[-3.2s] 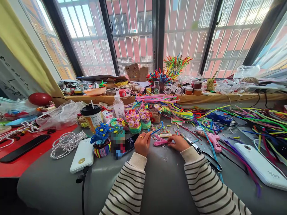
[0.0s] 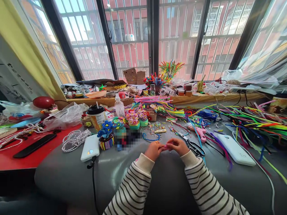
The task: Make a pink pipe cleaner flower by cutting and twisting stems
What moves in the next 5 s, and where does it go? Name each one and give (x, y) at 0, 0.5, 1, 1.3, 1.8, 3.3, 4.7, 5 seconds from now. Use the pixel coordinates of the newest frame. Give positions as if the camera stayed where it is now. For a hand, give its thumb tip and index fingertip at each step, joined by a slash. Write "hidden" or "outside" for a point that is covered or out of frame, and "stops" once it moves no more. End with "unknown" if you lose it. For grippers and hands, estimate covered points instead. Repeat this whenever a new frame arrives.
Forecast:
pink pipe cleaner bunch: (166, 146) (154, 135) (165, 130) (170, 130) (169, 134) (170, 134) (156, 128) (155, 126)
black-handled scissors: (189, 144) (189, 144) (189, 144) (189, 144) (189, 144) (189, 144) (185, 145) (178, 154)
left hand: (165, 148)/(167, 149) (161, 139)/(165, 139) (163, 141)/(163, 148) (164, 141)/(166, 146) (164, 143)/(165, 147) (160, 141)/(160, 138) (149, 137)/(147, 136) (149, 134)/(147, 133)
right hand: (167, 145)/(167, 144) (165, 139)/(165, 139) (164, 135)/(161, 136) (168, 133)/(164, 136) (164, 139)/(164, 142) (166, 135)/(164, 136) (186, 152)/(183, 153) (185, 163)/(179, 165)

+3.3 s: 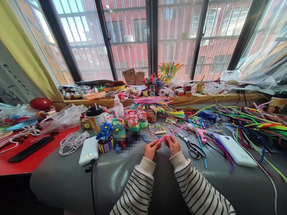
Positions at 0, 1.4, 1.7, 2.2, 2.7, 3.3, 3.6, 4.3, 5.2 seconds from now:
pink pipe cleaner bunch: (170, 135) (156, 130) (156, 127) (158, 128) (165, 132) (164, 130) (165, 131) (169, 132) (167, 134)
black-handled scissors: (190, 145) (186, 147) (179, 155) (172, 157) (169, 155) stops
left hand: (160, 143)/(160, 140) (149, 138)/(147, 138) (149, 135)/(147, 134) (151, 133)/(149, 133) (155, 136)/(153, 135) (155, 134)/(153, 134) (154, 135)/(153, 135) (159, 135)/(158, 136) (159, 135)/(157, 136)
right hand: (166, 136)/(164, 137) (187, 153)/(184, 154) (186, 166)/(180, 168) (179, 167)/(174, 171) (176, 165)/(171, 168) (170, 164)/(168, 166) (170, 164)/(168, 166) (173, 162)/(168, 164) (167, 163)/(169, 165)

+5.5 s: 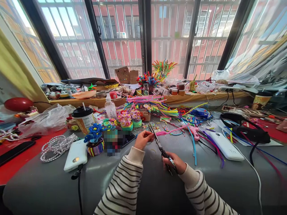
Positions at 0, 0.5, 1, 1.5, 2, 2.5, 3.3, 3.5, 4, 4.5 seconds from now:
pink pipe cleaner bunch: (163, 133) (163, 129) (162, 126) (161, 125) (161, 126) (161, 125) (160, 125) (159, 125) (159, 125) (157, 121)
black-handled scissors: (162, 150) (161, 141) (160, 135) (159, 133) (159, 133) (158, 133) (161, 136) (162, 135) stops
left hand: (155, 134)/(152, 135) (156, 129)/(153, 129) (155, 126)/(152, 126) (154, 124)/(153, 125) (153, 124)/(151, 126) (155, 124)/(151, 126) (157, 126)/(153, 129) (157, 125)/(153, 128) (157, 125)/(153, 127) (154, 123)/(151, 125)
right hand: (163, 159)/(164, 161) (160, 145)/(162, 150) (160, 138)/(161, 144) (159, 136)/(160, 141) unknown

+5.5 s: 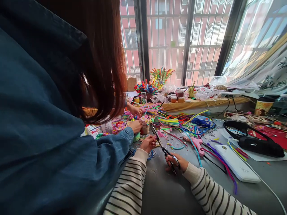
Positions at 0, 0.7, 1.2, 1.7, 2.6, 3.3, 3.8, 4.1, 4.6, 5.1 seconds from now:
pink pipe cleaner bunch: (161, 136) (164, 141) (163, 146) (162, 153) (159, 148) (152, 148) (155, 145) (154, 145) (156, 148) (155, 144)
black-handled scissors: (164, 150) (166, 149) (173, 149) (164, 149) hidden (181, 148) stops
left hand: (156, 136)/(153, 138) (158, 136)/(155, 139) (148, 141)/(145, 141) (150, 146)/(149, 140) (157, 147)/(159, 147) (150, 148)/(150, 146) (148, 148)/(147, 147) (152, 150)/(150, 146) (154, 149)/(155, 145) (153, 150)/(155, 147)
right hand: (168, 156)/(168, 162) (166, 155)/(168, 160) (177, 152)/(176, 158) (177, 152)/(168, 161) unknown

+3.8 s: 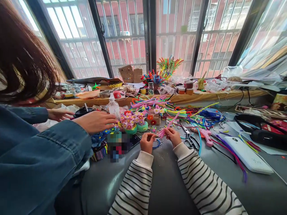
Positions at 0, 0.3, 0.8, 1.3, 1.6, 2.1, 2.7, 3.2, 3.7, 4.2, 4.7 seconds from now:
pink pipe cleaner bunch: (163, 131) (162, 132) (164, 134) (164, 131) (164, 129) (163, 128) (159, 128) (162, 129) (158, 129) (156, 129) (158, 126)
left hand: (155, 135)/(154, 135) (159, 137)/(157, 134) (161, 137)/(162, 133) (160, 137)/(162, 135) (158, 137)/(160, 135) (156, 137)/(158, 136) (156, 136)/(157, 135) (159, 136)/(158, 134) (157, 136)/(157, 136) (158, 135)/(157, 132) (159, 133)/(159, 133)
right hand: (166, 129)/(166, 132) (163, 132)/(163, 133) (162, 134)/(160, 135) (161, 133)/(160, 134) (162, 132)/(159, 132) (159, 134)/(158, 135) (160, 133)/(159, 134) (162, 135)/(162, 135) (160, 137)/(160, 136) (160, 135)/(159, 135) (164, 131)/(163, 128)

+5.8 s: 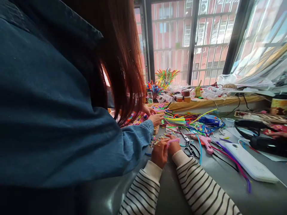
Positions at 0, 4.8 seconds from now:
pink pipe cleaner bunch: (172, 141) (165, 145)

